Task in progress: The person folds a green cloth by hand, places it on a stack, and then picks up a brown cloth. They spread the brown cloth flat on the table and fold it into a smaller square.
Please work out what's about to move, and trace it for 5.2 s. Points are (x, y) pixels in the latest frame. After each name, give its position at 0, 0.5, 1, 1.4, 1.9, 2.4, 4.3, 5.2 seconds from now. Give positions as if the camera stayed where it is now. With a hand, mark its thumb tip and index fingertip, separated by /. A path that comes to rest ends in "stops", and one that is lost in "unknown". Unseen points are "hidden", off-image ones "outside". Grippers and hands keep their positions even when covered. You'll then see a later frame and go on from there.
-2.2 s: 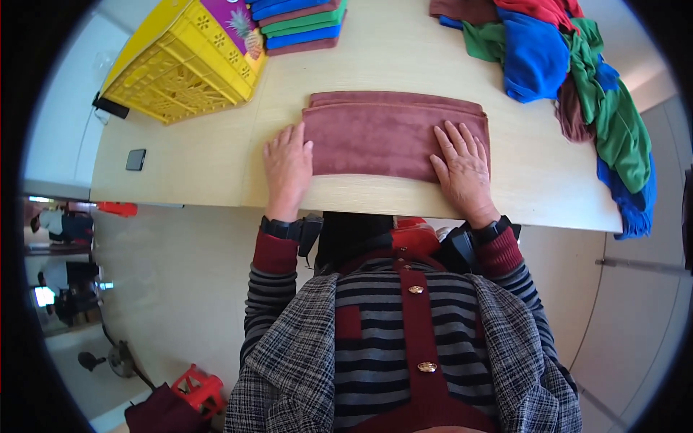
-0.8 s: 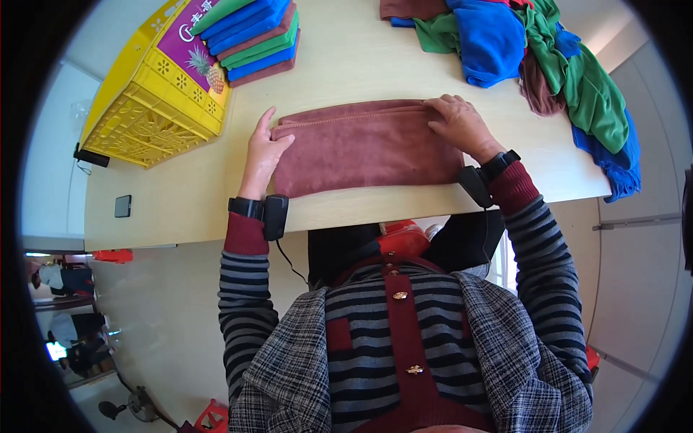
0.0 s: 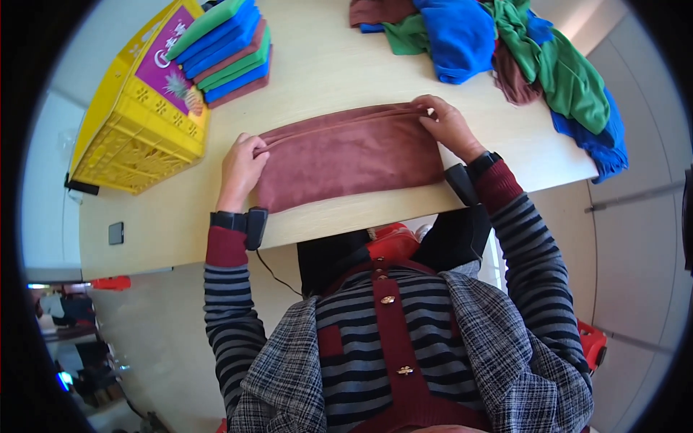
brown cloth: (349, 153) (352, 155) (352, 153) (348, 153) (342, 152) (327, 50) (359, 154) (356, 153)
left hand: (264, 154)/(261, 149) (273, 152)/(269, 148) (280, 148)/(276, 146) (251, 151)/(246, 149) (237, 146)/(234, 141) (132, 81)/(135, 71) (288, 221)/(287, 211) (309, 197)/(290, 170)
right hand: (424, 118)/(414, 104) (425, 119)/(419, 113) (422, 118)/(422, 115) (446, 112)/(445, 107) (449, 112)/(443, 106) (528, 3)/outside (444, 190)/(443, 180) (432, 159)/(441, 132)

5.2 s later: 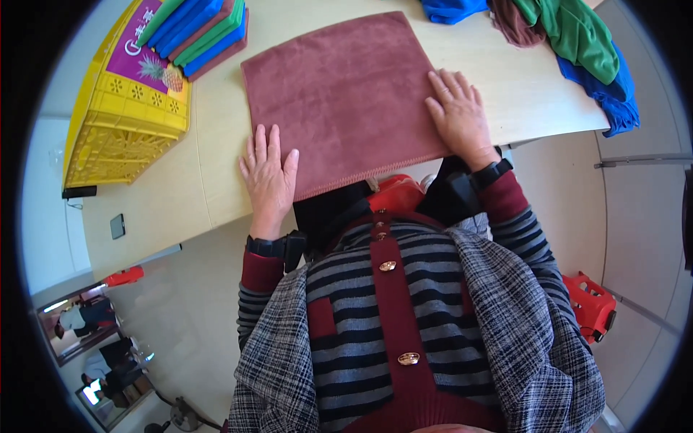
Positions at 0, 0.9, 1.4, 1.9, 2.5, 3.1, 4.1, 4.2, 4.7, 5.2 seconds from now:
left hand: (295, 154)/(273, 129) (298, 158)/(291, 130) (307, 99)/(295, 74) (311, 82)/(292, 63) (316, 56)/(300, 41) (280, 57)/(255, 56) (323, 50)/(308, 36) (315, 51)/(298, 39) (278, 62)/(259, 56) (334, 109)/(313, 82)
right hand: (426, 101)/(433, 72) (421, 84)/(428, 54) (350, 80)/(350, 51) (396, 52)/(391, 28) (343, 42)/(340, 22) (381, 26)/(384, 8) (350, 34)/(349, 17) (360, 31)/(360, 13) (402, 26)/(401, 9) (378, 83)/(367, 51)

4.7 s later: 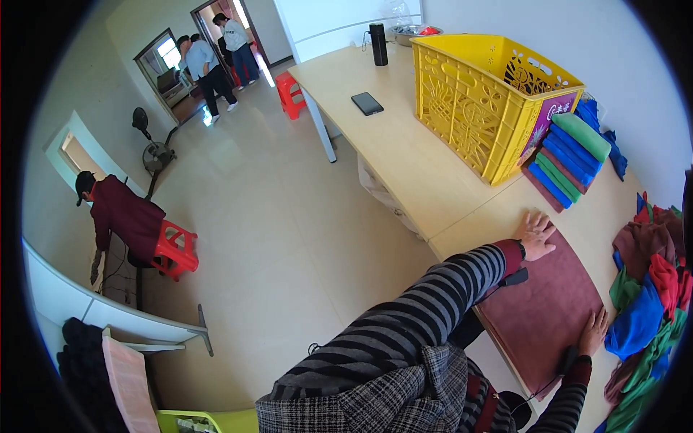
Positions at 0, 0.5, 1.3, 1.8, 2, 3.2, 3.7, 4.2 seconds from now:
brown cloth: (539, 305) (539, 305) (539, 305) (539, 305) (539, 305) (539, 305) (539, 305) (535, 321)
left hand: (554, 247)/(553, 225) (538, 312)/(550, 286) (503, 302)/(520, 276) (494, 297)/(511, 273) (521, 284)/(537, 260) (528, 306)/(547, 284) (482, 320)/(510, 302) (463, 303)/(479, 304)
right hand: (593, 315)/(605, 307) (559, 331)/(578, 313) (551, 361)/(570, 351) (558, 376)/(577, 368) (571, 334)/(590, 322) (543, 324)/(566, 313) (527, 383)/(553, 363) (524, 405)/(539, 386)

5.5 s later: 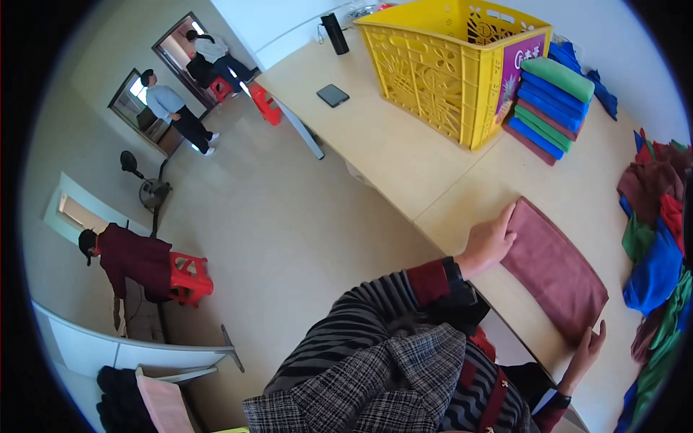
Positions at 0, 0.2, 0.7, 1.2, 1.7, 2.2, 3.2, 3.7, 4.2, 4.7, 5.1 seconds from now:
left hand: (513, 236)/(511, 204) (508, 232)/(508, 204) (505, 236)/(506, 223) (506, 249)/(512, 237) (514, 290)/(529, 280) (516, 296)/(534, 286) (525, 259)/(531, 230) (521, 284)/(540, 266) (509, 295)/(530, 280) (486, 240)/(481, 227) (492, 238)/(486, 228)
right hand: (589, 328)/(601, 318) (590, 318)/(604, 305) (588, 325)/(599, 312) (588, 325)/(602, 313) (534, 317)/(544, 298) (529, 320)/(542, 298) (565, 287)/(585, 272) (566, 290)/(588, 277) (564, 295)/(586, 283) (565, 295)/(587, 283) unknown

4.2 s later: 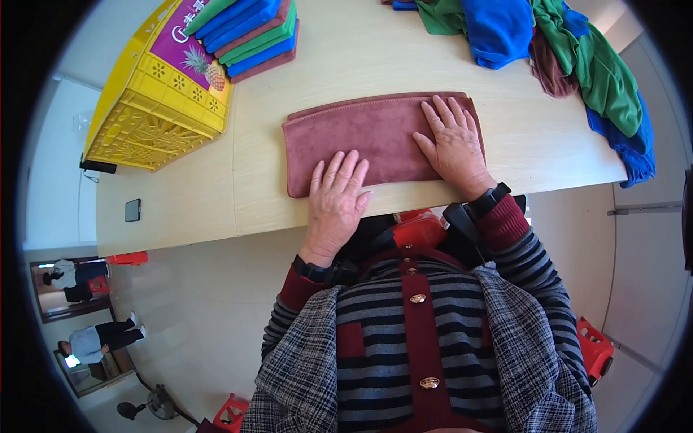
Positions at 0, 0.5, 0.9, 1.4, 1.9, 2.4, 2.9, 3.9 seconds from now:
left hand: (364, 193)/(364, 162) (299, 178)/(286, 174) (302, 170)/(292, 169) (297, 168)/(291, 172) (320, 163)/(303, 155) (403, 187)/(401, 170) (390, 182)/(385, 183) (332, 167)/(335, 157)

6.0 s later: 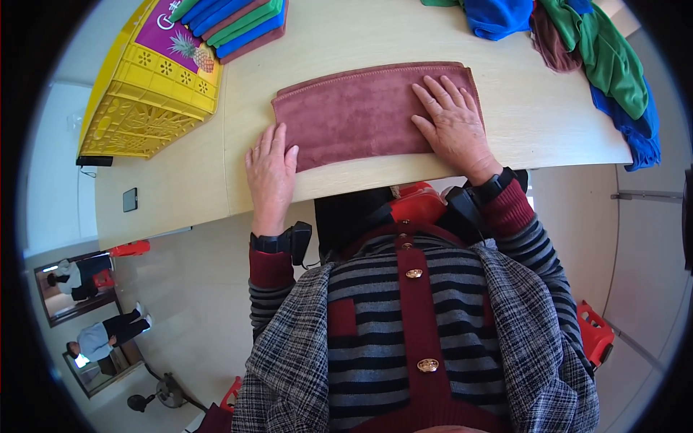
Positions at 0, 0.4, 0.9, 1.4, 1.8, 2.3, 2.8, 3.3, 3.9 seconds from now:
brown cloth: (375, 113) (389, 106) (373, 114) (332, 131) (328, 115) (391, 109) (401, 110) (386, 111) (386, 111)
left hand: (295, 147)/(280, 125) (310, 116)/(291, 111) (310, 111)/(315, 97) (269, 124)/(281, 108) (263, 85)/(275, 80) (398, 65)/(393, 71) (404, 68)/(392, 84) (373, 125)/(368, 93) (374, 129)/(355, 91)
right hand: (415, 116)/(416, 83) (403, 110)/(410, 74) (398, 109)/(394, 80) (361, 125)/(350, 95) (344, 128)/(330, 102) (376, 191)/(366, 162) (381, 188)/(367, 164) (385, 192)/(370, 163) (383, 107)/(390, 73)

